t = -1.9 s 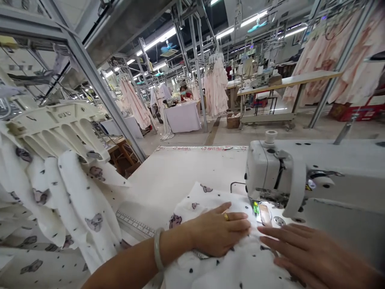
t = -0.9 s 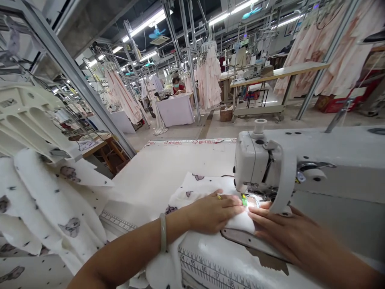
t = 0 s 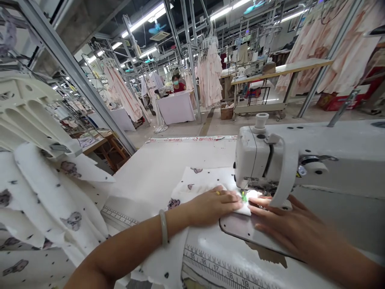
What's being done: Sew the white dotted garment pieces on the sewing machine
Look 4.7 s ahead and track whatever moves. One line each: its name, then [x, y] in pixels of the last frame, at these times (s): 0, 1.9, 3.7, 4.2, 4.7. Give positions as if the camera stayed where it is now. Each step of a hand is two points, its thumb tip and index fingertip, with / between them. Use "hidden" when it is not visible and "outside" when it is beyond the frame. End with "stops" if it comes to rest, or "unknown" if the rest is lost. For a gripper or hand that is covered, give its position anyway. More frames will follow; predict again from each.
small white dotted ruffled garment piece: [192, 197] [193, 228] [199, 227] [200, 224] [199, 218]
left hand: [230, 209]/[245, 209] [210, 181]/[212, 174] [232, 213]/[245, 210] stops

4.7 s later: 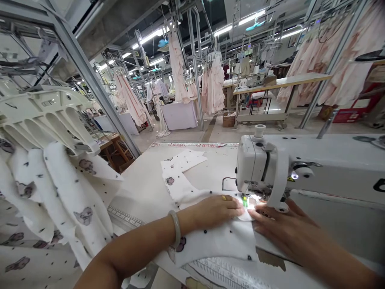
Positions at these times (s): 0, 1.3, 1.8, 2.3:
small white dotted ruffled garment piece: [202, 221] [201, 211] [185, 196] [192, 226]
left hand: [235, 214]/[244, 216] [229, 205]/[243, 205] [171, 174]/[174, 170] outside
right hand: [256, 226]/[246, 216] [258, 228]/[253, 223] [257, 238]/[244, 227] unknown

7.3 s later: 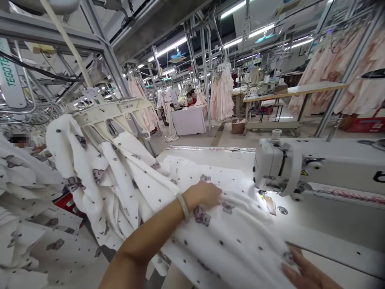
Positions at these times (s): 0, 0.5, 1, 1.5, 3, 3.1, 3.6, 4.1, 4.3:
large white dotted bear-print garment panel: [196, 217] [193, 208] [192, 203] [193, 201] [189, 200] [189, 200] [189, 201] [190, 201] [187, 199]
left hand: [219, 198]/[220, 195] [252, 186]/[249, 187] [248, 195]/[243, 195] [260, 202]/[257, 200] [260, 206]/[256, 206] [260, 206]/[256, 205] [260, 207]/[257, 206] [259, 206]/[254, 205] [259, 203]/[255, 202]

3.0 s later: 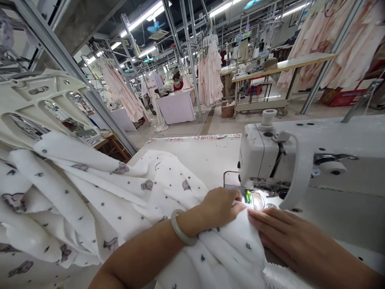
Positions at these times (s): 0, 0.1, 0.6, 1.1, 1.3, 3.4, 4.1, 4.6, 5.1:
large white dotted bear-print garment panel: [162, 209] [163, 209] [162, 211] [164, 211] [160, 207] [168, 208] [171, 210] [172, 206] [170, 208]
left hand: [246, 206]/[241, 205] [246, 207]/[242, 204] [246, 208]/[242, 205] [244, 206]/[240, 204] [245, 201]/[241, 200] [243, 249]/[257, 237] [256, 257]/[253, 219] [238, 219]/[239, 210] [236, 239]/[252, 232]
right hand: [262, 233]/[249, 224] [260, 233]/[246, 222] [259, 233]/[245, 219] [261, 231]/[243, 217] [261, 229]/[243, 212] unknown

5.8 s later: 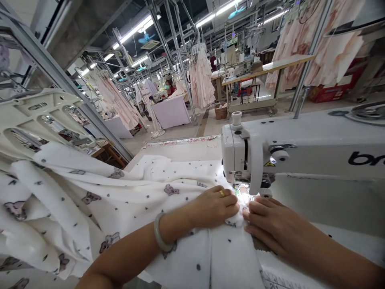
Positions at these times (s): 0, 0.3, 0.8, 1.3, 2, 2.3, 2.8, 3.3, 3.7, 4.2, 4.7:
left hand: [228, 209]/[236, 211] [229, 210]/[235, 211] [236, 217]/[247, 214] [231, 226]/[243, 211] [230, 225]/[242, 212] [229, 219]/[241, 211] [232, 200]/[229, 206] [231, 199]/[232, 205] [234, 221]/[239, 217] [230, 223]/[242, 217] [225, 213]/[239, 202]
right hand: [245, 225]/[247, 229] [245, 225]/[240, 222] [243, 226]/[239, 228] [252, 210]/[246, 209] [247, 208]/[243, 205] [252, 212]/[253, 217] [243, 214]/[235, 206] [246, 213]/[235, 207] [252, 221]/[255, 230] [252, 217]/[242, 211] [251, 210]/[242, 202]

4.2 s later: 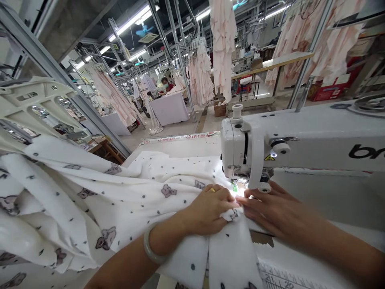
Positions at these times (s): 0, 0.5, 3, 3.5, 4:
large white dotted bear-print garment panel: [159, 200] [159, 197] [151, 222] [151, 225] [152, 220]
left hand: [228, 217]/[240, 212] [223, 207]/[237, 196] outside outside outside
right hand: [249, 211]/[239, 206] [249, 204]/[240, 197] unknown

